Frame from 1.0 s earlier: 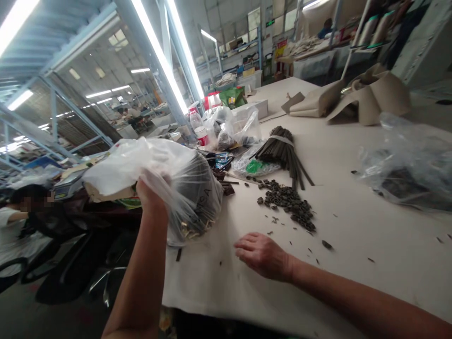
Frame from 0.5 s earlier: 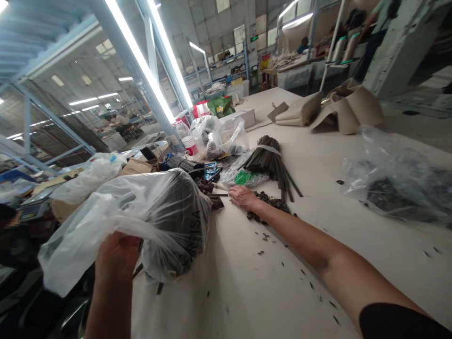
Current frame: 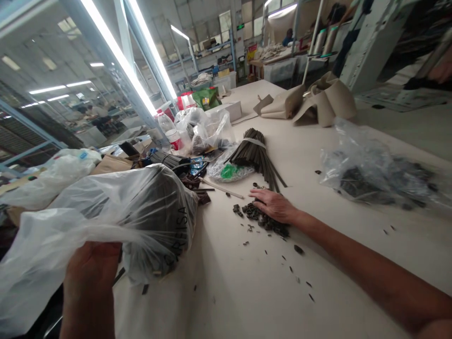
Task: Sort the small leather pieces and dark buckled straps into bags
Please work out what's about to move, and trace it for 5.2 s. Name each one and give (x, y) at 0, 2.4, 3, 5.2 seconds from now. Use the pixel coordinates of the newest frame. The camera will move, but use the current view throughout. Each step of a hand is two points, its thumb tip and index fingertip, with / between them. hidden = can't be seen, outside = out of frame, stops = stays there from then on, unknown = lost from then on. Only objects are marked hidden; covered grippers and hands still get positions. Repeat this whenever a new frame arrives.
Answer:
clear plastic bag of leather pieces: (381, 174) (381, 174) (380, 172) (449, 126)
heap of small dark leather pieces: (263, 217) (260, 213) (248, 190) (266, 228)
right hand: (254, 201)/(248, 196) (251, 186)/(254, 175) (343, 141)/(332, 148) unknown

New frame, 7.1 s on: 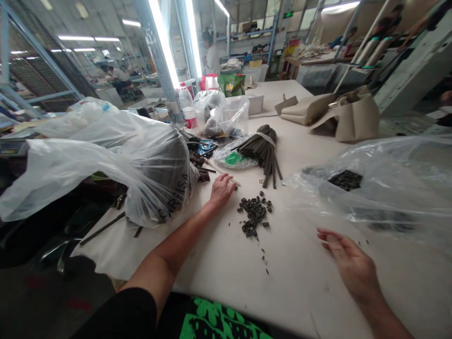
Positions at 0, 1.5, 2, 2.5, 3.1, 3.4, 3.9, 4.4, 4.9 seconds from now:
clear plastic bag of leather pieces: (367, 188) (367, 188) (367, 188) (370, 185) (389, 187) stops
heap of small dark leather pieces: (254, 213) (278, 189) (394, 163) hidden hidden hidden hidden hidden hidden
thin pale stick: (219, 172) (219, 172) (219, 172) (219, 172) (219, 172) (219, 172) (219, 172) (219, 172) (227, 182)
left hand: (236, 185)/(234, 179) (270, 174)/(269, 174) (373, 137)/(380, 143) (338, 125)/(337, 130) (194, 242)/(191, 221) (190, 248)/(188, 230) (192, 249)/(192, 232) (205, 210)/(208, 201) (232, 186)/(233, 188)
right hand: (327, 236)/(321, 232) (285, 174)/(279, 174) (427, 142)/(419, 144) (448, 151)/(423, 149) (239, 250)/(243, 216) (238, 204)/(245, 185) (232, 202)/(234, 202) (234, 201)/(236, 202) (243, 214)/(246, 215)

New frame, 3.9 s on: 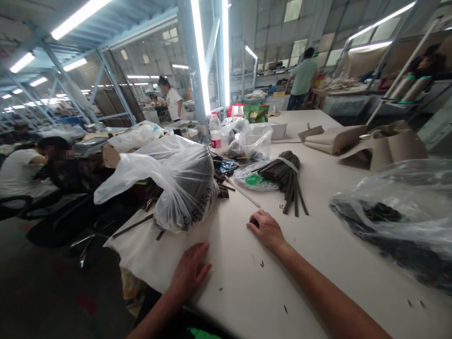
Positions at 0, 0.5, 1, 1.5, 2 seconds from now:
thin pale stick: (244, 194) (244, 194) (246, 202) (240, 225) (239, 231)
left hand: (206, 264)/(207, 246) (222, 226)/(226, 217) (250, 207)/(251, 208) (236, 271)/(244, 268) (232, 287)/(240, 280)
right hand: (249, 223)/(251, 223) (251, 223)/(253, 224) (260, 237)/(263, 239) (392, 176)/(397, 178) (283, 212)/(278, 210)

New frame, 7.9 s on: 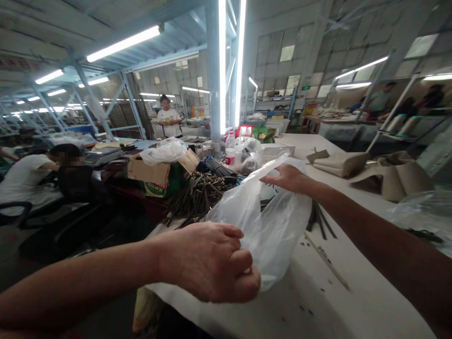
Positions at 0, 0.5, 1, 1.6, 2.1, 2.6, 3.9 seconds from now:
white plastic bag of dark straps: (261, 221) (264, 210) (286, 217) stops
bunch of dark buckled straps: (198, 198) (198, 198) (198, 198) (198, 198) (191, 221) (210, 231) (218, 244)
left hand: (244, 273)/(245, 270) (197, 256)/(200, 242) (93, 302)/(96, 297) (191, 248)/(176, 221) (179, 239)/(181, 238) (206, 234)/(211, 235) (219, 238)/(219, 232)

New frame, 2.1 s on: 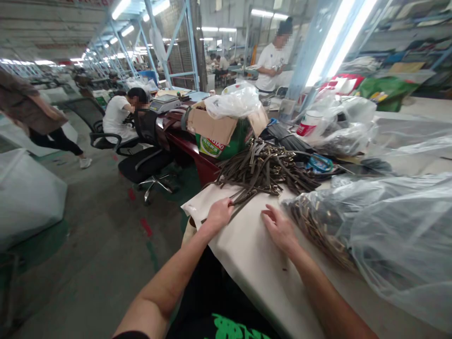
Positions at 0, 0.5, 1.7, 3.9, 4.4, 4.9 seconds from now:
bunch of dark buckled straps: (247, 193) (266, 211) (276, 229) hidden hidden (306, 243)
left hand: (230, 206)/(232, 206) (262, 213)/(267, 215) (279, 223)/(277, 216) unknown
right hand: (265, 214)/(266, 205) (262, 202)/(264, 199) unknown

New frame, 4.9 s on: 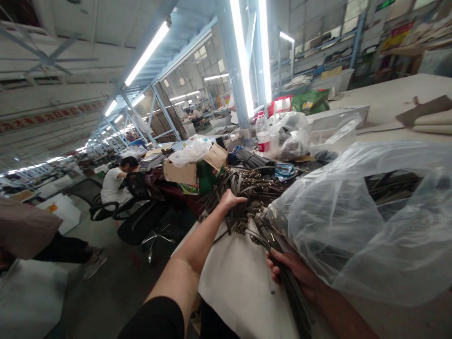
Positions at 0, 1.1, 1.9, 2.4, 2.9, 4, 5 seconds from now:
bunch of dark buckled straps: (277, 254) (274, 261) (264, 266) (276, 264) (252, 210) (248, 222) (245, 228)
left hand: (246, 200)/(234, 192) (250, 225)/(251, 226) (258, 248)/(254, 230) (247, 257)/(247, 229) (254, 211)/(254, 198) (254, 212)/(248, 200) (251, 226)/(249, 221)
right hand: (267, 250)/(267, 255) (268, 248)/(263, 249) (248, 236)/(247, 246) (255, 253)/(257, 257) unknown

